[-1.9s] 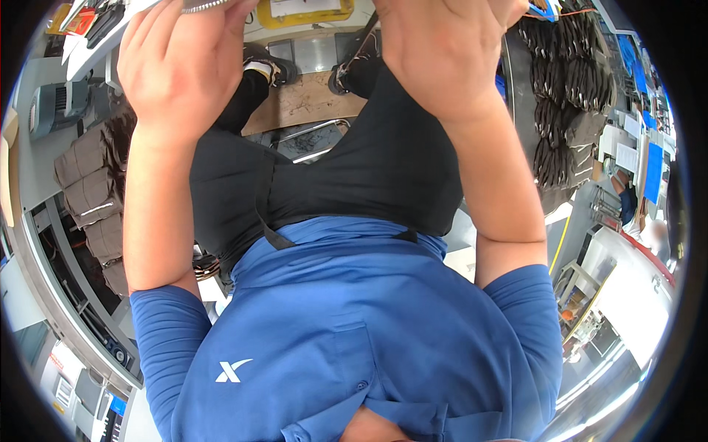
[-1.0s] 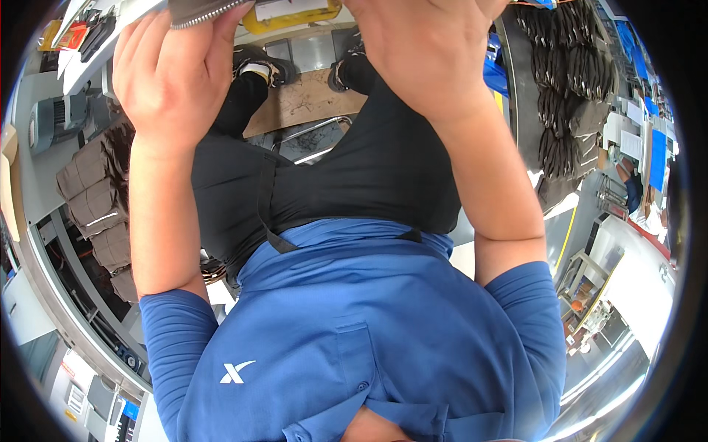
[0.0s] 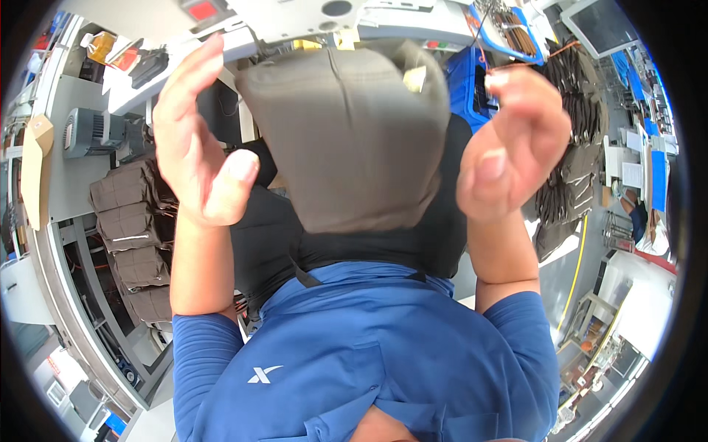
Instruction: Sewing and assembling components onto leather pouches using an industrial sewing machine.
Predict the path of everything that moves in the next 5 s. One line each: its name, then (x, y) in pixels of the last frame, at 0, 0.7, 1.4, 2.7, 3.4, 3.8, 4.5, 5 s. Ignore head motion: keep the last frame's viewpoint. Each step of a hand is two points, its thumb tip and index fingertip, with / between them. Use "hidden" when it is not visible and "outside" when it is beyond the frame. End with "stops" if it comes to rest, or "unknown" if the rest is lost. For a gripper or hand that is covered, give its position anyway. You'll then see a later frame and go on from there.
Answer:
dark brown zippered pouch: (348, 138) (331, 116) (334, 123) (333, 125) (347, 114) (356, 110) (369, 15) (415, 32)
left hand: (247, 150)/(216, 70) (326, 166)/(324, 138) (313, 134)/(295, 162) (335, 154)/(315, 124) (353, 166)/(353, 127) (275, 87)/(302, 77) (289, 118)/(309, 82) (294, 88)/(294, 71)
right hand: (487, 161)/(507, 87) (360, 151)/(369, 140) (362, 95)/(381, 116) (354, 41)/(366, 62) (366, 44)/(370, 56) (401, 63)/(365, 74) (517, 104)/(468, 13) (392, 77)/(380, 40)

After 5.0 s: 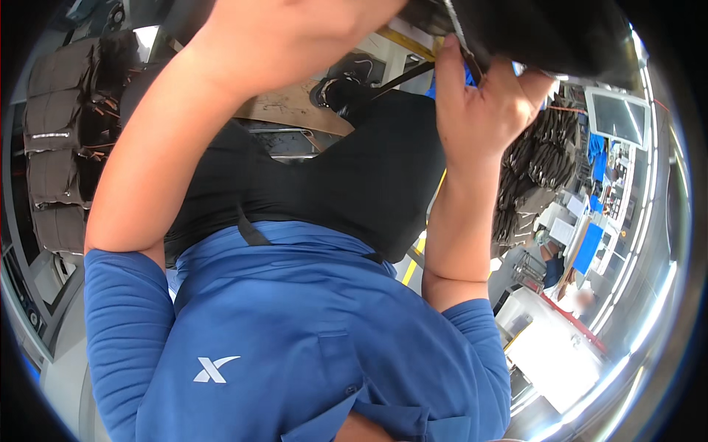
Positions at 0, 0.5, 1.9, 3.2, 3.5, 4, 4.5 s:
dark brown zippered pouch: (531, 33) (521, 45) (392, 44) (438, 38) (428, 35) (453, 21) (453, 21)
left hand: outside outside (344, 89)/(367, 60) outside outside (281, 6)/outside (304, 14)/outside
right hand: (465, 47)/(482, 12) (454, 52)/(477, 24) (410, 50)/(414, 74) outside outside (410, 80)/(412, 81) (392, 79)/(394, 86)

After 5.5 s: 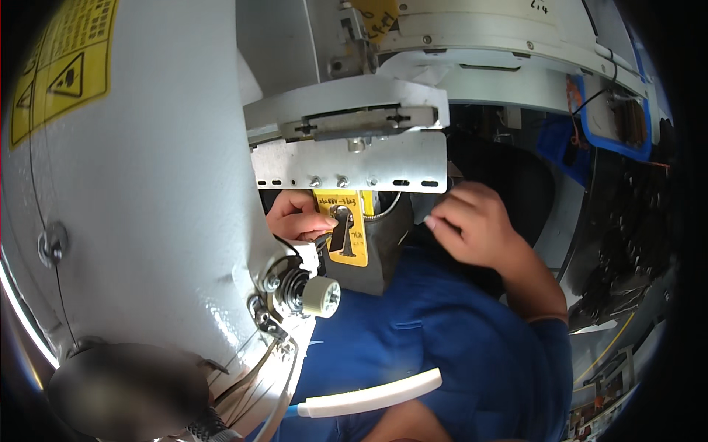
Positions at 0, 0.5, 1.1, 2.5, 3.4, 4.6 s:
dark brown zippered pouch: (365, 256) (368, 259) (366, 263) (357, 263) (355, 258) (345, 264)
left hand: (337, 234)/(329, 223) (330, 225)/(323, 223) (334, 231)/(326, 224) (358, 187)/(362, 165) (365, 187)/(376, 169) (356, 188)/(360, 160)
right hand: (434, 221)/(443, 219) (377, 246)/(381, 219) (377, 257)/(372, 228) (388, 239)/(371, 236) (397, 248)/(377, 230) (383, 250)/(370, 240)

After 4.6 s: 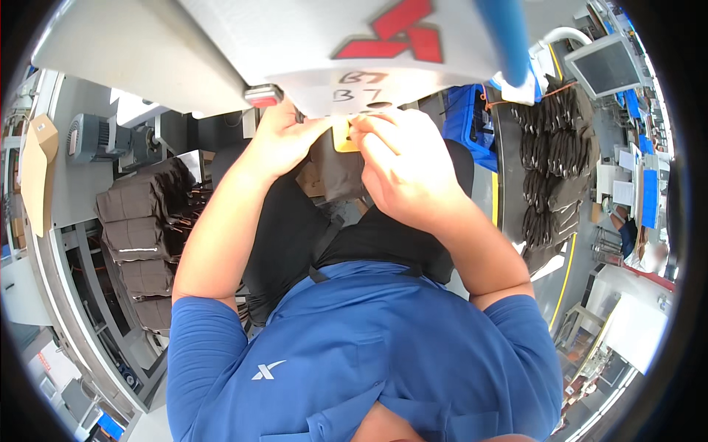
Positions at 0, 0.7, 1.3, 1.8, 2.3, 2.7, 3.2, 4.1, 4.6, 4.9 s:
dark brown zippered pouch: (343, 168) (339, 170) (338, 140) (340, 141) (340, 163) (336, 165) (334, 169) (347, 137) stops
left hand: (331, 116)/(334, 93) (329, 115)/(336, 94) (304, 98)/(317, 84) (309, 91)/(321, 82) (325, 104)/(341, 95) (331, 114)/(339, 91) (320, 115)/(331, 95) (280, 99)/(286, 87) (281, 97)/(288, 89) (299, 107)/(304, 93)
right hand: (371, 163)/(364, 142) (371, 166)/(365, 145) (380, 160)/(375, 149) (370, 162)/(371, 146) (360, 174)/(364, 146) (352, 172)/(358, 139) (348, 175)/(354, 150) (439, 152)/(449, 138) (448, 155)/(457, 148) (436, 160)/(446, 151)

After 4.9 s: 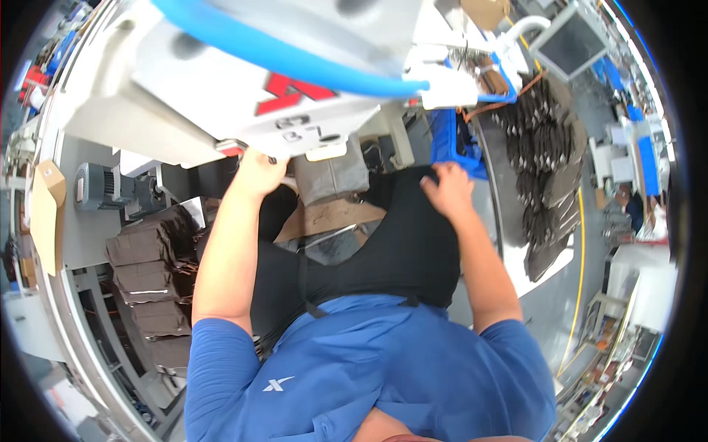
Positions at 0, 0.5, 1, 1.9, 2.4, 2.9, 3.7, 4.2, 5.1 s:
dark brown zippered pouch: (330, 173) (334, 189) (331, 183) (359, 277) (354, 277) (357, 276) (356, 281) (355, 280) (296, 280)
black leather tab with metal ring: hidden (331, 157) (331, 157) (352, 262) (348, 262) (352, 259) (349, 268) (348, 267) hidden
small dark hand tool: hidden hidden hidden hidden hidden (385, 190) (434, 111) hidden hidden
left hand: (284, 148)/(287, 134) (335, 229)/(319, 216) (324, 212)/(314, 209) (371, 324)/(349, 322) (373, 325)/(345, 324) (369, 323)/(348, 325) (368, 331)/(344, 330) (367, 330)/(349, 327) (246, 259)/(237, 267)
right hand: (424, 180)/(434, 169) (363, 193)/(381, 206) (361, 184)/(376, 202) (412, 80)/(422, 60) (435, 81)/(438, 77) (381, 206)/(360, 196) (421, 119)/(425, 98) (382, 184)/(378, 171) (357, 294)/(350, 287)

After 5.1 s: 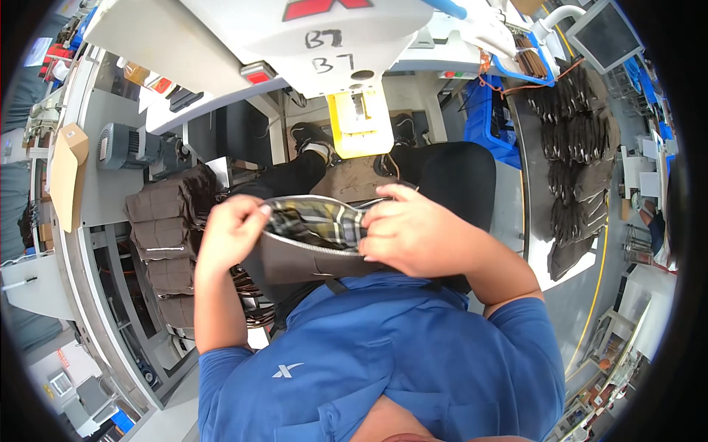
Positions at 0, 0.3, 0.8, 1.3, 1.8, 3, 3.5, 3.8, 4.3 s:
dark brown zippered pouch: (315, 241) (327, 251) (358, 250) (371, 258) (375, 265) (371, 260) (385, 262) (350, 258) (344, 234)
black leather tab with metal ring: hidden hidden (291, 244) (299, 259) (302, 274) (314, 270) (324, 257) (329, 251) (317, 230)
left hand: (266, 217)/(256, 225) (295, 249)/(312, 230) (285, 267)/(310, 202) (288, 284)/(318, 207) (286, 301)/(322, 220) (314, 285)/(336, 213) (321, 293)/(328, 262) (325, 245)/(325, 246) (304, 229)/(323, 206)
right hand: (378, 260)/(371, 252) (380, 287)/(376, 280) (379, 313)/(401, 302) (389, 334)/(409, 323) (389, 348)/(411, 336) (404, 344)/(427, 310) (445, 217)/(455, 201) (390, 257)/(390, 217) (377, 277)/(373, 206)

